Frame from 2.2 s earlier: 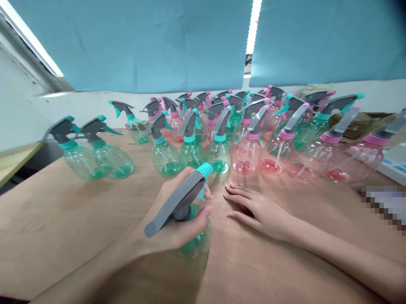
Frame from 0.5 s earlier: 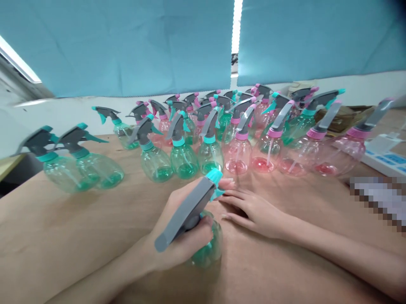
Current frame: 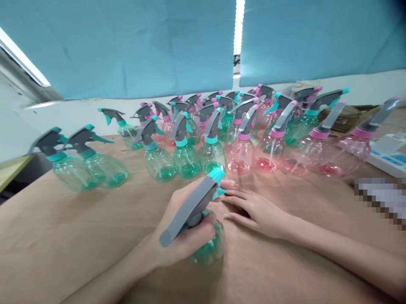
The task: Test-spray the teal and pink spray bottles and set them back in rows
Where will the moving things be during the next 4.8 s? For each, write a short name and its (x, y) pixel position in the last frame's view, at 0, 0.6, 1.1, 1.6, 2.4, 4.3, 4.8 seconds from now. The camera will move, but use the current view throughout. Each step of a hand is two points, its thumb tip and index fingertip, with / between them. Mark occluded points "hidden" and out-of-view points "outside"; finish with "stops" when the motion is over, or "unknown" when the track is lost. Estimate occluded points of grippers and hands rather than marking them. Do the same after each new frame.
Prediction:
left hand: (212, 219)/(234, 190) (212, 215)/(219, 205) (207, 220)/(224, 209) (207, 211)/(224, 182) (209, 212)/(223, 186) unknown

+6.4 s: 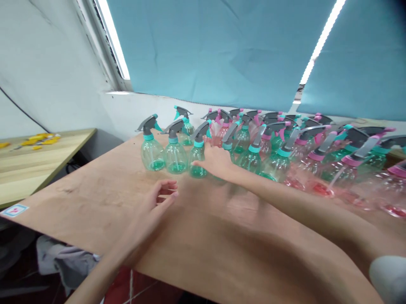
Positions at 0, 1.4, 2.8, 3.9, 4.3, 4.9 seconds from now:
teal spray bottle: (226, 145) (225, 162) (288, 210) (296, 209) (299, 211) (290, 210)
left hand: (177, 191)/(175, 185) (217, 187)/(214, 183) (294, 198)/(297, 177) (295, 207)/(321, 179) (298, 206)/(326, 188) (294, 203)/(309, 189)
right hand: (193, 162)/(205, 145) (220, 165)/(228, 150) (292, 234)/(277, 205) (291, 229)/(278, 206) stops

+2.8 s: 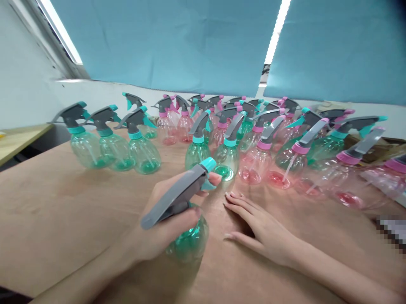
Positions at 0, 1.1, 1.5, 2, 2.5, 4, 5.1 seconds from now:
left hand: (199, 206)/(215, 178) (194, 218)/(223, 182) (196, 217)/(221, 195) (195, 213)/(215, 195) unknown

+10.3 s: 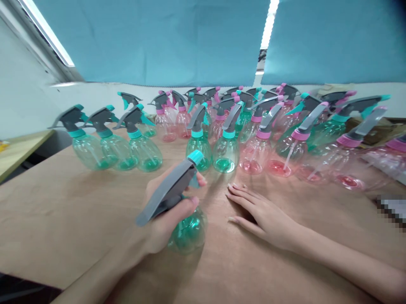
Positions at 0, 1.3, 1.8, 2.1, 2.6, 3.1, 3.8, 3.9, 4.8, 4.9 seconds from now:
teal spray bottle: (183, 214) (186, 208) (185, 208) (185, 208) (184, 211) (183, 214) (185, 209) (184, 210) (165, 173) (165, 167)
left hand: (197, 195)/(201, 190) (201, 192)/(210, 165) (200, 191)/(209, 166) (199, 188)/(209, 165) (193, 198)/(205, 180) (197, 193)/(200, 191) (201, 186)/(203, 160) (201, 185)/(202, 162) (138, 211)/(137, 184) (140, 215)/(140, 190)
right hand: (232, 220)/(226, 195) (231, 220)/(225, 196) (232, 220)/(226, 196) (232, 220)/(225, 196) (231, 221)/(226, 196) (230, 221)/(224, 200) (198, 244)/(199, 189) (188, 254)/(193, 192) (154, 190)/(170, 157) (155, 182)/(170, 150)

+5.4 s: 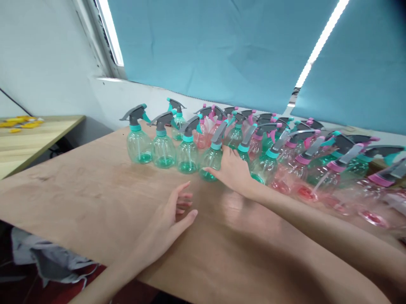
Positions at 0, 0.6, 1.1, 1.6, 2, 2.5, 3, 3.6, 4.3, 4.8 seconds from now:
teal spray bottle: (242, 155) (242, 155) (240, 158) (239, 165) (251, 206) (265, 220) (267, 214) (266, 219) (263, 219) (263, 218)
left hand: (194, 208)/(189, 185) (201, 212)/(201, 188) (217, 209)/(222, 191) (227, 202)/(225, 190) (270, 194)/(253, 162) (276, 202)/(273, 170) (273, 205)/(285, 176) (275, 206)/(284, 199) (272, 206)/(275, 181) (271, 209)/(278, 179)
right hand: (208, 167)/(219, 150) (217, 165)/(226, 151) (235, 160)/(248, 146) (234, 166)/(242, 156) (245, 213)/(248, 195) (267, 246)/(257, 200) unknown

